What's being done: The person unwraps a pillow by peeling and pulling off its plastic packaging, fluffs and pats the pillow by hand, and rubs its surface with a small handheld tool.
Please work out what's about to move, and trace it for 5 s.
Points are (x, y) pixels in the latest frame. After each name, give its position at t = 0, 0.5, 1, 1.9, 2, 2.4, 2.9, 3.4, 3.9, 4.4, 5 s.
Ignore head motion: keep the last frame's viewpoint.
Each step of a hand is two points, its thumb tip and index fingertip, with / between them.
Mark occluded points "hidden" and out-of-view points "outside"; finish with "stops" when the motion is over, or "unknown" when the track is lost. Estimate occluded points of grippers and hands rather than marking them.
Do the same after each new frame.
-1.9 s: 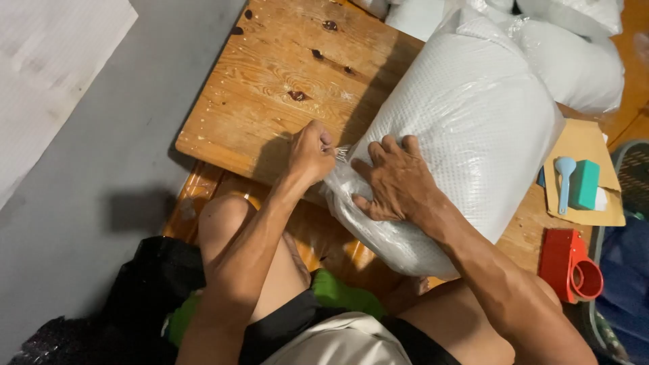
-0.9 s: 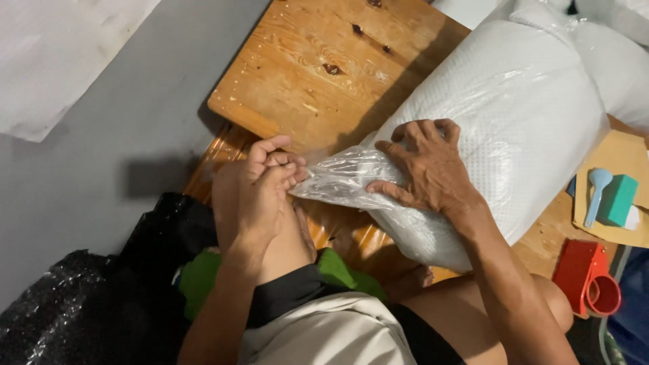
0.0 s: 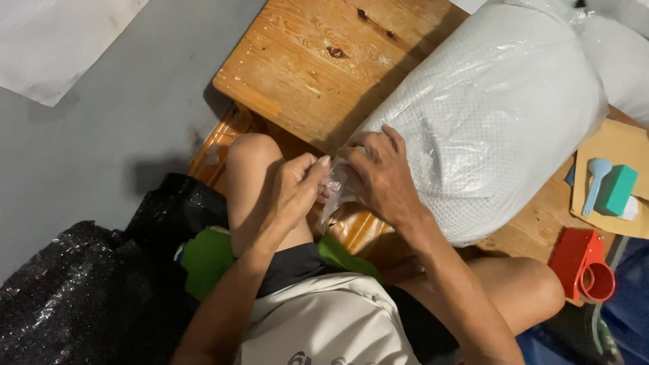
white pillow in clear plastic bag: (489, 120) (486, 125) (481, 119) (493, 121) (492, 122) (489, 122) (484, 123) (480, 129) (471, 131) (474, 138) (484, 133)
left hand: (327, 159)/(328, 176) (329, 168)/(339, 184) (313, 176)/(327, 194) (310, 188)/(311, 175) (305, 189)/(302, 172) (250, 213)/(254, 193) (307, 200)/(287, 172) (275, 190)/(284, 209) (269, 192)/(279, 220) (274, 204)/(284, 211) (297, 198)/(298, 195)
right hand: (346, 168)/(341, 156) (352, 187)/(353, 171) (357, 171)/(351, 174) (368, 168)/(376, 146) (359, 174)/(372, 151) (327, 180)/(315, 165) (321, 181)/(315, 182) (309, 185)/(300, 192) (314, 184)/(309, 176) (308, 194)/(303, 187) (314, 196)/(309, 192)

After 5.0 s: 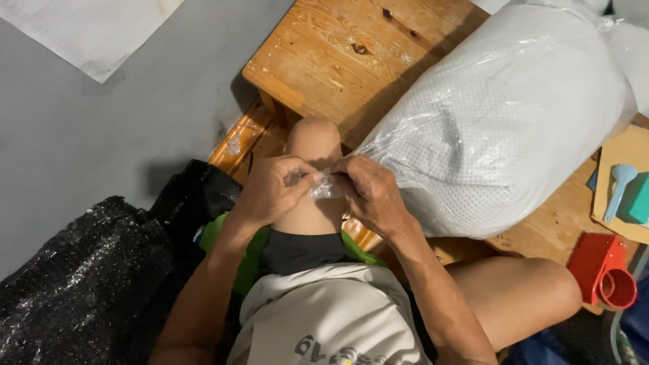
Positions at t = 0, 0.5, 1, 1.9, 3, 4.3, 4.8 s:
left hand: (318, 177)/(320, 174) (327, 182)/(326, 177) (312, 166)/(307, 177) (306, 187)/(316, 182) (290, 202)/(292, 208) (362, 229)/(372, 234) (388, 254)/(395, 268)
right hand: (335, 175)/(331, 170) (337, 176)/(335, 174) (343, 180)/(340, 179) (354, 174)/(346, 173) (337, 167)/(335, 166) (381, 269)/(394, 236) (402, 263)/(403, 245)

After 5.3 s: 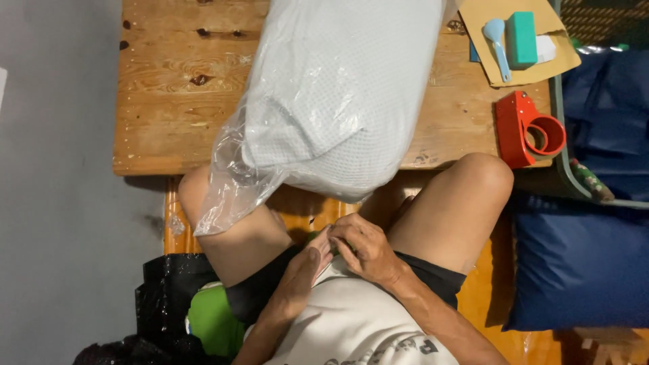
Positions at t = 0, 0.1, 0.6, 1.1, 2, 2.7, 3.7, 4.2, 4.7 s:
left hand: (313, 250)/(327, 229) (311, 245)/(326, 232) (312, 242)/(317, 221) (276, 200)/(293, 209) (294, 195)/(295, 192) (296, 204)/(307, 191) (302, 204)/(308, 176) (320, 189)/(315, 192) (331, 210)/(326, 212)
right hand: (336, 237)/(333, 235) (334, 237)/(331, 234) (352, 233)/(336, 226) (355, 209)/(355, 201) (303, 158)/(313, 138) (303, 159)/(313, 141) (286, 156)/(309, 123) (307, 147)/(324, 124) (304, 158)/(301, 105)

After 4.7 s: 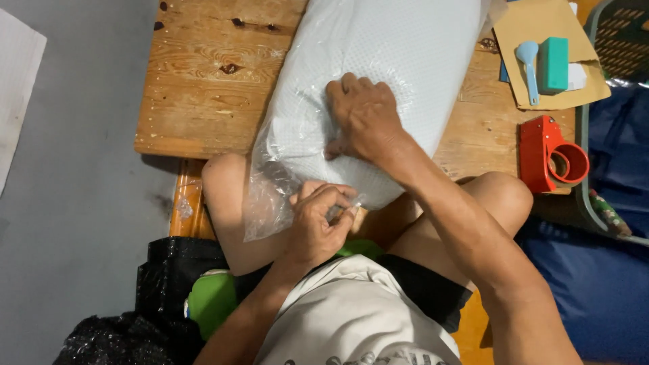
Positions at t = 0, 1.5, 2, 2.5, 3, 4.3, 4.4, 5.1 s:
white pillow in clear plastic bag: (373, 81) (359, 90) (361, 95) (369, 84) (371, 88) (351, 48) (347, 52) (341, 51)
left hand: (356, 210)/(351, 211) (284, 182)/(297, 180) (334, 230)/(309, 199) (385, 231)/(366, 220) (356, 209)/(372, 193) (336, 170)/(300, 152) (332, 169)/(290, 163) (352, 166)/(323, 153)
right hand: (331, 156)/(336, 103) (377, 268)/(376, 265) (393, 245)/(382, 242) (396, 220)/(394, 215) (373, 218)/(371, 216) (346, 178)/(351, 165) (345, 175)/(348, 173) (354, 145)/(356, 151)

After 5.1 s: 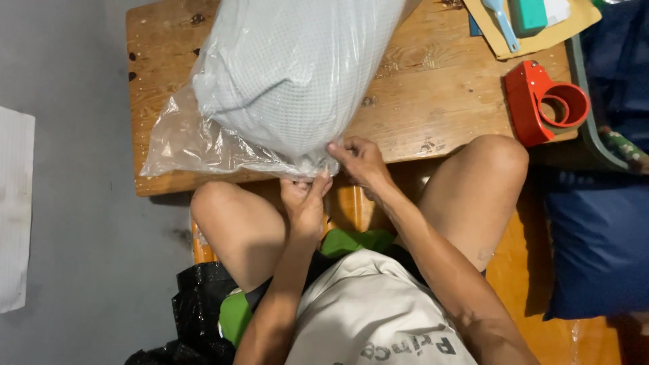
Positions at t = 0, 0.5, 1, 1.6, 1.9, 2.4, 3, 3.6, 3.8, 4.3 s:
left hand: (330, 166)/(302, 159) (328, 183)/(306, 173) (336, 181)/(305, 176) (345, 145)/(338, 140) (324, 133)/(316, 129) (336, 139)/(326, 135) (301, 180)/(307, 180) (337, 209)/(333, 208) (331, 199)/(326, 206) (322, 170)/(324, 182)
right hand: (330, 144)/(337, 149) (339, 152)/(337, 158) (352, 163)/(347, 163) (350, 162)/(350, 166) (342, 162)/(342, 167) (339, 190)/(335, 195) (333, 208)/(346, 171) (340, 199)/(345, 196) (337, 207)/(348, 209) (347, 188)/(347, 185)

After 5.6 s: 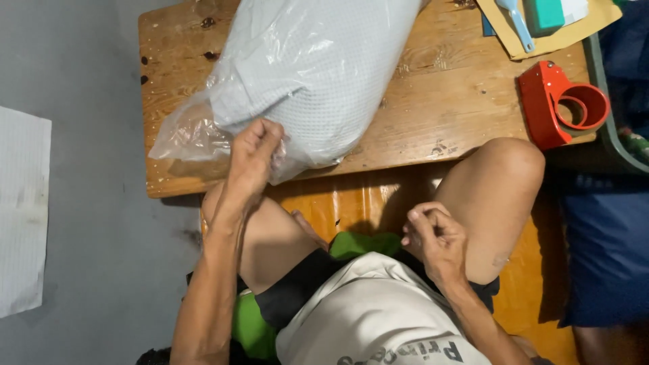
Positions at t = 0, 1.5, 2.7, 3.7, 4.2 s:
white pillow in clear plastic bag: (314, 63) (308, 65) (315, 47) (301, 51) (302, 46)
left hand: (277, 125)/(282, 139) (267, 200)/(267, 202) (249, 176)/(245, 171) (211, 170)/(229, 164) (248, 126)/(250, 121)
right hand: (414, 213)/(417, 242) (388, 201)/(387, 179) (386, 68)/(396, 67) outside outside

